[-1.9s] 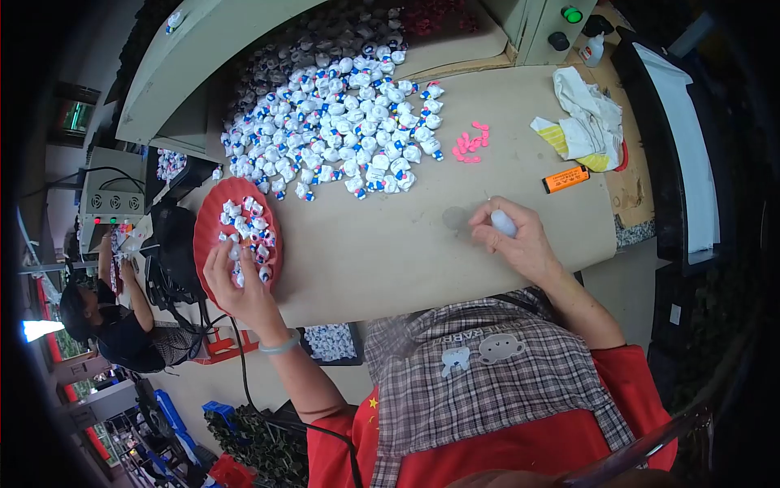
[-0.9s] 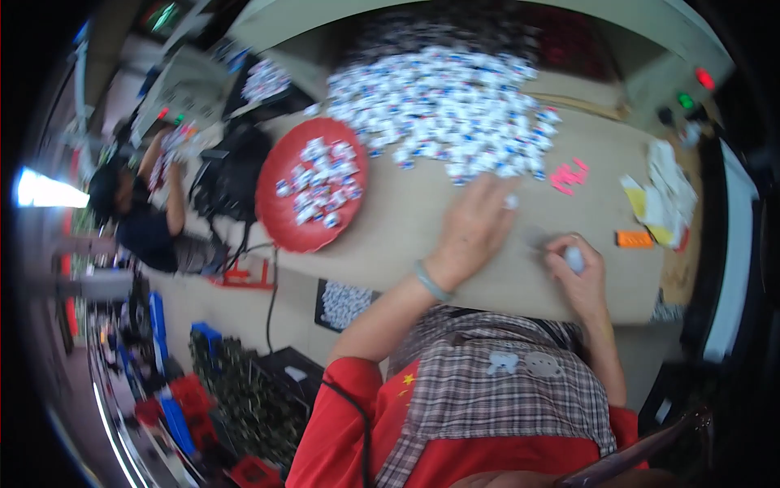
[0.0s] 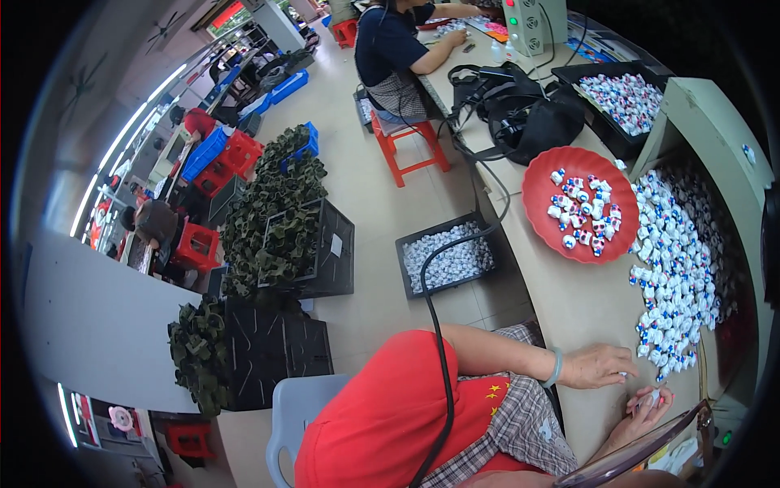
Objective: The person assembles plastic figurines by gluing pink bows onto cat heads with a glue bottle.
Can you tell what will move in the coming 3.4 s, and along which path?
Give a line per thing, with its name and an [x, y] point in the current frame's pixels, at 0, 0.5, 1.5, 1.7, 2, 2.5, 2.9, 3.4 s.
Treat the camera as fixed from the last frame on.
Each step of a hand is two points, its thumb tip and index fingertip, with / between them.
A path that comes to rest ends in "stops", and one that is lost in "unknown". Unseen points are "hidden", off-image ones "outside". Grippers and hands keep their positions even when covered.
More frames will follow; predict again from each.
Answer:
translucent glue bottle: [652, 400] [653, 393] [662, 385] [659, 386] [658, 385] [654, 387] [649, 401] [649, 410]
left hand: [620, 382]/[632, 373] [622, 378]/[634, 371] [619, 374]/[633, 369] [620, 375]/[633, 371] [620, 374]/[634, 369] [618, 372]/[634, 368] [624, 375]/[638, 365] [619, 363]/[631, 353]
right hand: [652, 395]/[661, 385] [658, 391]/[665, 379] [663, 388]/[674, 375] [663, 388]/[671, 374] [669, 389]/[673, 372] [666, 391]/[669, 373] [663, 400]/[664, 384] [657, 413]/[666, 398]

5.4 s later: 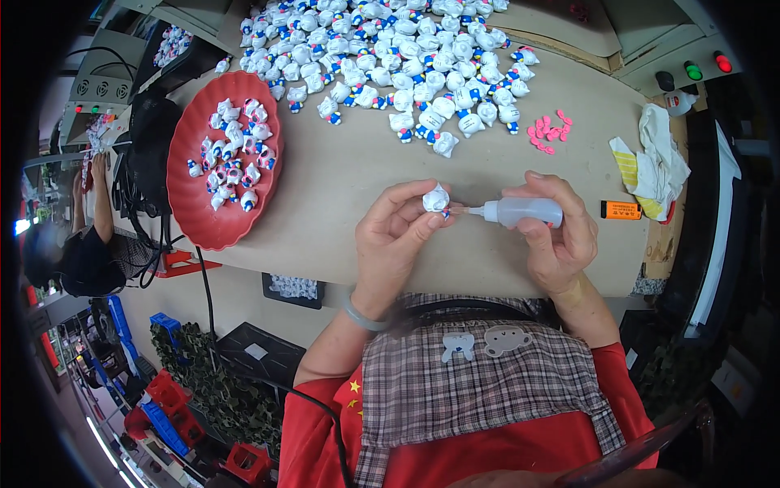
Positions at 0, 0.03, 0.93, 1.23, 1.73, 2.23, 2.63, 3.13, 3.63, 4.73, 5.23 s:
translucent glue bottle: [522, 212] [522, 212] [529, 208] [527, 206] [529, 203] [527, 203] [526, 203] [554, 187] [593, 164] [558, 193] [546, 208]
white and blue cat figurine: [436, 201] [437, 201] [433, 197] [433, 198] [432, 200] [433, 198] [435, 197] [438, 196] [435, 207] [441, 203] [458, 216]
small pink bow: hidden hidden hidden hidden hidden hidden hidden hidden hidden [516, 187] [498, 219]
right hand: [514, 225]/[531, 176] [513, 225]/[530, 176] [523, 221]/[539, 172] [522, 217]/[537, 169] [523, 210]/[538, 165] unknown

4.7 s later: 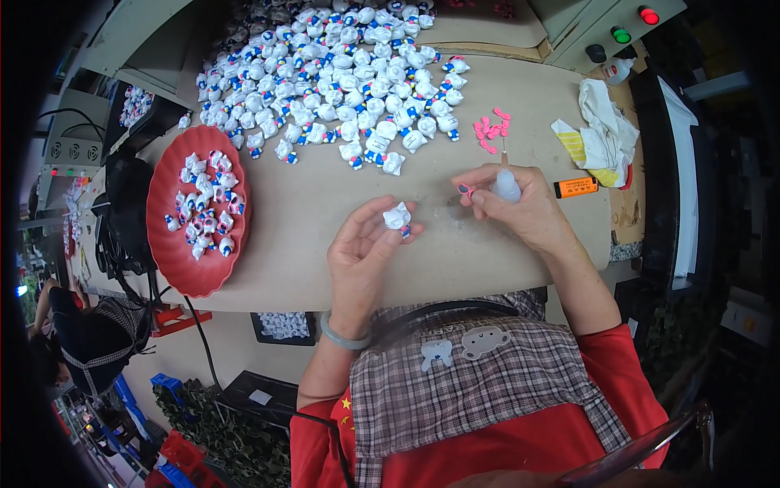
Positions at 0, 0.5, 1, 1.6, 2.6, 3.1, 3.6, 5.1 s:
translucent glue bottle: [506, 185] [496, 202] [481, 215] [472, 227] [468, 215] [496, 201] [546, 188] [524, 228]
white and blue cat figurine: [397, 218] [416, 227] [425, 229] [425, 231] [414, 229] [404, 230] [406, 239] [441, 223]
small pink bow: [464, 189] [452, 222] [433, 238] [430, 238] [419, 237] [399, 229] [399, 238] hidden
white and yellow cloth: [584, 149] [584, 149] [584, 149] [584, 149] [584, 149] [584, 149] [584, 149] [464, 230]
left hand: [398, 230]/[392, 199] [414, 239]/[413, 207] [422, 242]/[417, 210] [429, 242]/[423, 215] [412, 237]/[412, 211] [391, 232]/[405, 206] [398, 242]/[406, 206] [437, 227]/[435, 208]
right hand: [472, 195]/[461, 186] [463, 220]/[458, 214] [446, 234]/[458, 224] [446, 230]/[457, 219] [433, 231]/[446, 215] [470, 207]/[471, 206] [522, 187]/[524, 177] [497, 218]/[498, 213]

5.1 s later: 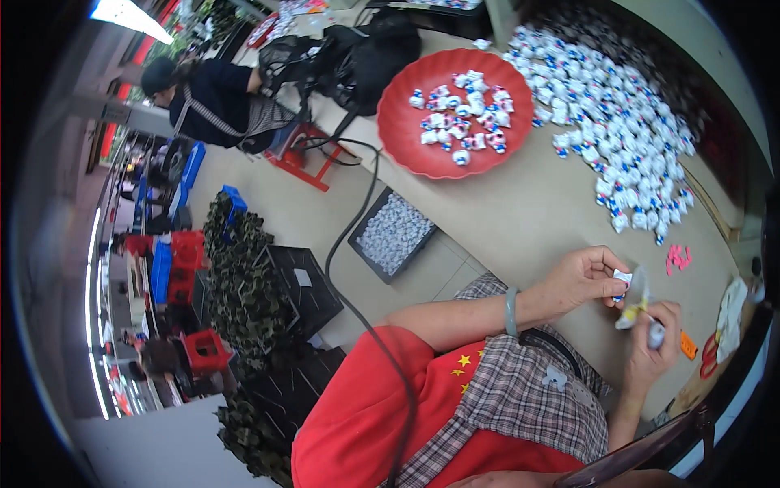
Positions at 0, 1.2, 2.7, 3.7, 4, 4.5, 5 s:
translucent glue bottle: [656, 333] [742, 349] [668, 302] [662, 307] [658, 305] stops
white and blue cat figurine: [620, 284] [468, 151] hidden hidden hidden hidden hidden
white and blue cat figurine: [604, 190] [604, 190] [608, 257] [604, 268] stops
white and yellow cloth: [634, 300] [726, 315] stops
left hand: [619, 284]/[624, 272] [491, 144]/[494, 120] [605, 263]/[622, 246] [599, 279]/[609, 254] stops
right hand: [646, 313]/[652, 310] [743, 335]/[749, 330] [660, 299]/[674, 277] [664, 312]/[680, 284] [657, 310]/[674, 285] [651, 307]/[668, 284] [652, 306]/[669, 284]

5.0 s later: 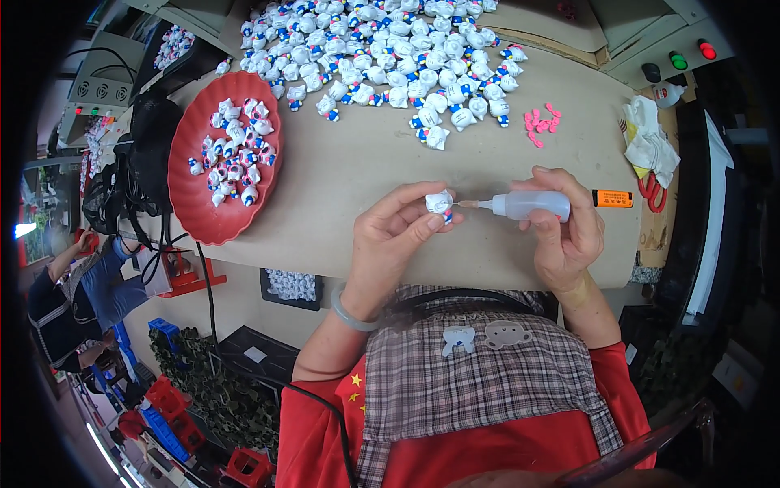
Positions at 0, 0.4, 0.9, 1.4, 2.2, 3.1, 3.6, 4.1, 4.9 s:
translucent glue bottle: [531, 205] [525, 206] [538, 201] [538, 200] [530, 198] [536, 189] [589, 151] [551, 148] [542, 155]
right hand: [528, 213]/[538, 171] [526, 213]/[534, 169] [547, 207]/[547, 163] [544, 204]/[546, 161] [537, 204]/[538, 161] [540, 189]/[543, 153] [571, 153]/[579, 140] [546, 152]/[545, 135] [547, 155]/[541, 139]

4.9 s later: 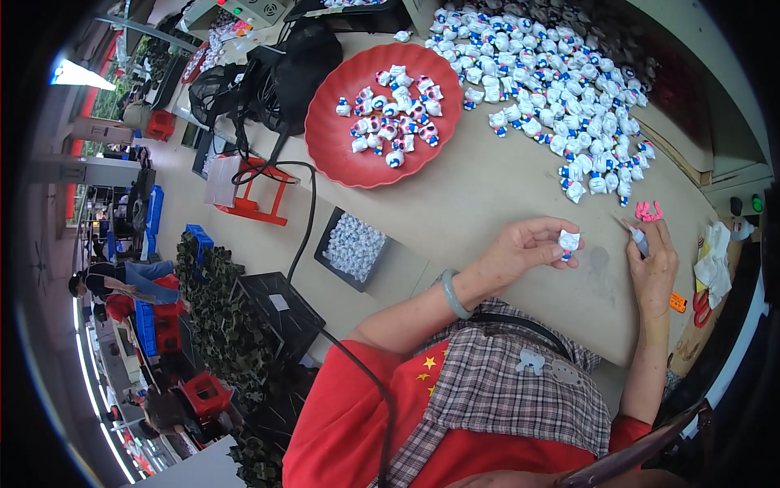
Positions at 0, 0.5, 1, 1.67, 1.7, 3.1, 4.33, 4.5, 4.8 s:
translucent glue bottle: [639, 240] [649, 264] [625, 275] [608, 276] [607, 277] [614, 269] [629, 264] [639, 274] [639, 261]
white and blue cat figurine: [568, 243] [574, 245] [572, 255] [573, 262] [573, 262] [570, 255] hidden hidden hidden
small pink bow: hidden [630, 252] [590, 264] [576, 269] [575, 270] [569, 262] hidden hidden hidden
left hand: [562, 250]/[576, 229] [568, 253]/[582, 234] [566, 260]/[577, 241] [566, 271]/[579, 251] [566, 271]/[578, 251] [563, 254]/[574, 241] [559, 201]/[577, 186] [573, 214]/[576, 204] [571, 219]/[569, 210]
right hand: [642, 242]/[643, 227] [631, 254]/[629, 249] [599, 273]/[601, 265] [584, 271]/[598, 265] [584, 271]/[598, 265] [589, 264]/[597, 265] [612, 253]/[613, 259] [624, 258]/[622, 264] [627, 252]/[623, 256]

